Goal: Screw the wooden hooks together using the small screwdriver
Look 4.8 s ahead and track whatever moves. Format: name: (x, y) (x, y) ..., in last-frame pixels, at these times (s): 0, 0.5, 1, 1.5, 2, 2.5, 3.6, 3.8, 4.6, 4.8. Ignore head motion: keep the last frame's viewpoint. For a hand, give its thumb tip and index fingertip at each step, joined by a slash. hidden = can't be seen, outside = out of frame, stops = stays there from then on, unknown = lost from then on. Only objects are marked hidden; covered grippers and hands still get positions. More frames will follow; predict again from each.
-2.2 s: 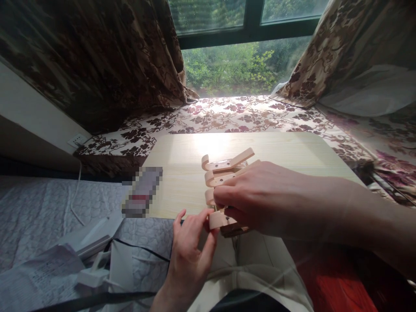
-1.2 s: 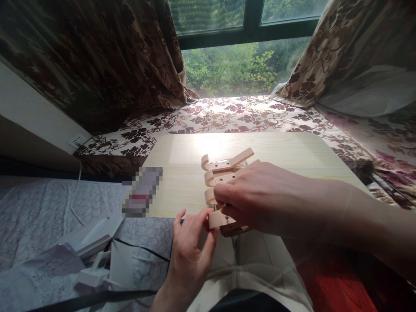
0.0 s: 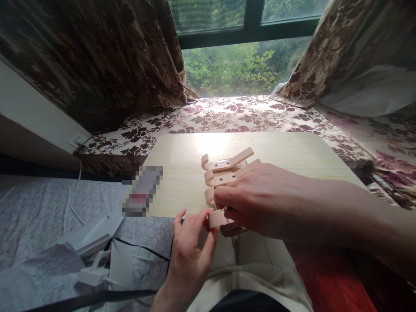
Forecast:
wooden hook rack: (226, 184) (226, 184) (226, 184) (226, 184) (226, 183) (226, 184) (226, 184) (227, 184) (231, 191) (231, 194)
small dark-handled screwdriver: (225, 209) (225, 205) (226, 201) (227, 200) (227, 200) (229, 202) (227, 206) (229, 203) (226, 197) (224, 194)
left hand: (211, 227)/(214, 213) (210, 226)/(214, 212) (211, 227)/(215, 213) (211, 227)/(215, 213) (211, 227)/(215, 213) (210, 228)/(214, 214) (212, 226)/(214, 212) (212, 226)/(214, 212) (208, 219)/(211, 204) (208, 215)/(209, 201)
right hand: (231, 211)/(236, 212) (228, 206)/(236, 208) (226, 206)/(230, 203) (226, 203)/(235, 202) (225, 205)/(233, 203) (227, 206)/(235, 205) (228, 206)/(240, 208) (228, 207)/(237, 206) (226, 201)/(233, 200) (221, 201)/(222, 197)

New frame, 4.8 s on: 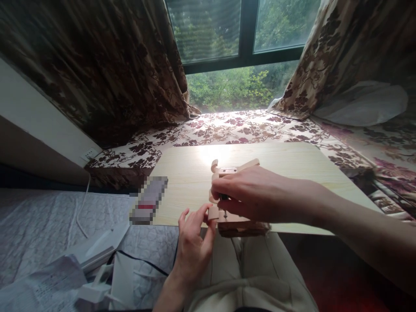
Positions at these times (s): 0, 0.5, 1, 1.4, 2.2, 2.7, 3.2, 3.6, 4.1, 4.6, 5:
wooden hook rack: (232, 199) (236, 210) (240, 207) (239, 208) (239, 208) (239, 209) (240, 209) (240, 209) (240, 209) (237, 206) (238, 205)
small dark-handled screwdriver: (224, 198) (226, 201) (226, 200) (226, 196) (227, 193) (228, 196) (230, 198) (230, 198) (225, 196) (217, 191) (219, 194)
left hand: (211, 220)/(212, 207) (223, 221)/(219, 209) (227, 223)/(221, 210) (227, 223)/(222, 212) (226, 223)/(221, 211) (226, 223)/(221, 212) (226, 223)/(222, 213) (226, 223)/(222, 213) (225, 223)/(222, 213) (228, 218)/(219, 209) (227, 216)/(220, 207)
right hand: (222, 203)/(223, 201) (221, 208)/(223, 205) (223, 205)/(220, 201) (220, 200)/(223, 195) (220, 199)/(224, 192) (224, 199)/(225, 194) (226, 202)/(228, 196) (227, 204)/(227, 195) (222, 201)/(222, 194) (211, 199)/(216, 191) (213, 202)/(216, 194)

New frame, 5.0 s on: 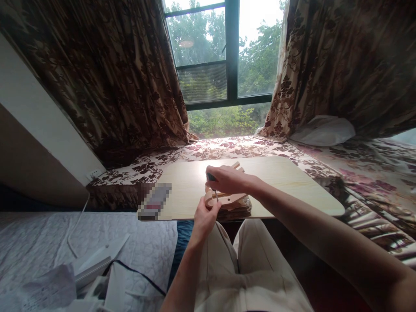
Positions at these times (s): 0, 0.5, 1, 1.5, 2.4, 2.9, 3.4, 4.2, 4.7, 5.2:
small dark-handled screwdriver: (212, 179) (214, 178) (217, 181) (219, 184) (219, 186) (218, 186) (219, 185) (219, 186) (223, 184) (223, 188)
right hand: (208, 184)/(210, 181) (211, 181)/(211, 180) (219, 184)/(218, 181) (219, 186)/(217, 183) (222, 187)/(220, 186) (219, 187)/(220, 186) (219, 186)/(220, 185) (222, 187)/(221, 186) (225, 185)/(226, 184) (226, 189)/(224, 188)

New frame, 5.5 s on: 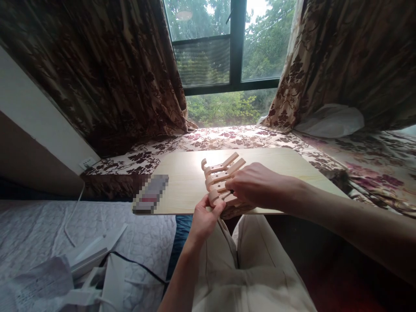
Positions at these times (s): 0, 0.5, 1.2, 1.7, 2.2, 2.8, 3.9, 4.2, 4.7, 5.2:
small dark-handled screwdriver: (231, 192) (231, 192) (227, 193) (224, 193) (225, 188) stops
right hand: (239, 191)/(241, 195) (236, 194)/(230, 196) (232, 193)/(234, 197) (229, 191)/(233, 196) (225, 186)/(225, 186) (233, 184)/(231, 184) (231, 183)/(231, 185) (231, 183)/(229, 185) (233, 183)/(230, 184) (232, 183)/(226, 181)

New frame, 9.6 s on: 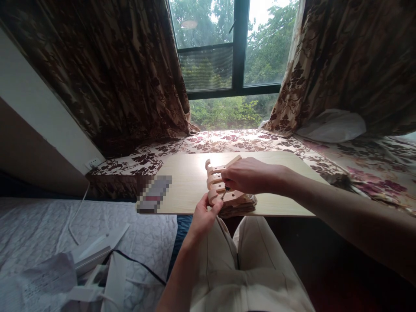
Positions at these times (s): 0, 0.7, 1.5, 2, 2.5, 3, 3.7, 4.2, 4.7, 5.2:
right hand: (229, 182)/(233, 186) (233, 186)/(225, 182) stops

